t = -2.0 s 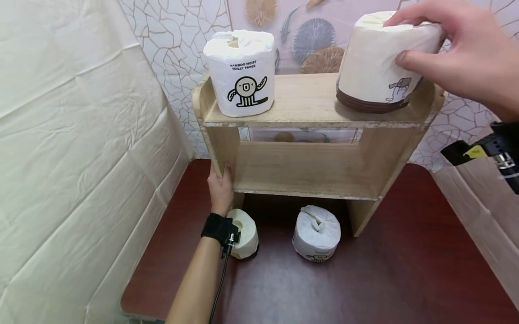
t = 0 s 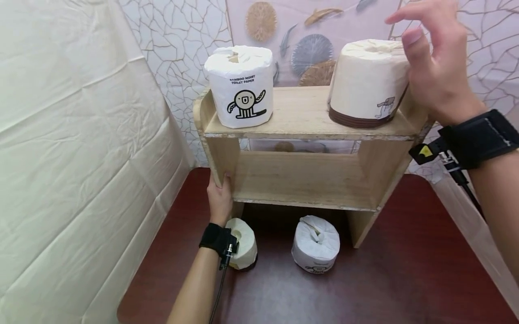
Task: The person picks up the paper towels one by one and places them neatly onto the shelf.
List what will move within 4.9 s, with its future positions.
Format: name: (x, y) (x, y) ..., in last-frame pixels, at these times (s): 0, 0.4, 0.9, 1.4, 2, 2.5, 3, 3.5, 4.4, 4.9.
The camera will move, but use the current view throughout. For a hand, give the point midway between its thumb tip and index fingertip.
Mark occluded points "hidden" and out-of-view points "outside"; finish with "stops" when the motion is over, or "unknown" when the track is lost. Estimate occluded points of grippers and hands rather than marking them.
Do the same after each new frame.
right hand: (395, 29) (371, 51) (368, 69) (373, 71) (373, 69) (378, 64) (385, 66) (390, 61) (374, 65) (377, 62)

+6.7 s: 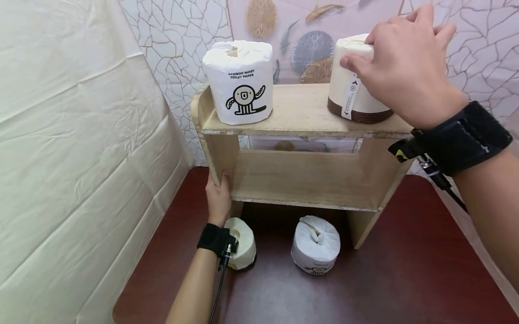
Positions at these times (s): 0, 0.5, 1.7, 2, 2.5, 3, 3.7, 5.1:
right hand: (363, 56) (364, 53) (384, 59) (384, 60) (381, 58) (369, 42) (346, 47) (351, 52)

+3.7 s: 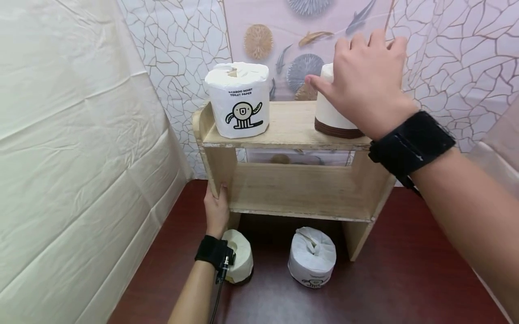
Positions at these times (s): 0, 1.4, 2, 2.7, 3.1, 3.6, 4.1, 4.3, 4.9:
cream toilet paper roll with brown band and colorful cartoon: (351, 98) (349, 96) (358, 85) (357, 95) (356, 95) (352, 98) stops
right hand: (333, 69) (337, 73) (351, 69) (358, 81) (358, 82) (354, 83) (340, 70) (337, 73) (336, 73)

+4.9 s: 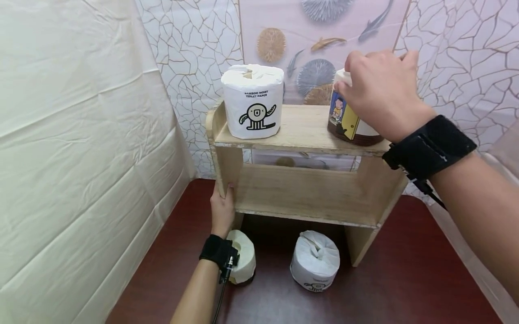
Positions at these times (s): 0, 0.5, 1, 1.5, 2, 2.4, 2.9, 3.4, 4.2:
cream toilet paper roll with brown band and colorful cartoon: (362, 105) (365, 99) (365, 92) (361, 100) stops
right hand: (350, 79) (358, 75) (364, 72) (360, 86) (363, 88) (396, 82) (412, 97) (422, 104) (408, 138)

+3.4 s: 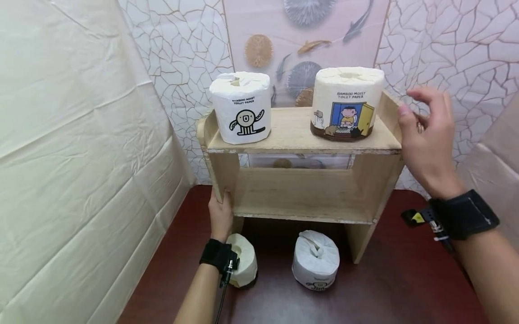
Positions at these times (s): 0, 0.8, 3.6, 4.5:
left hand: (231, 181) (231, 181) (256, 244) (255, 245)
right hand: (404, 101) (394, 134) (400, 127) (400, 126)

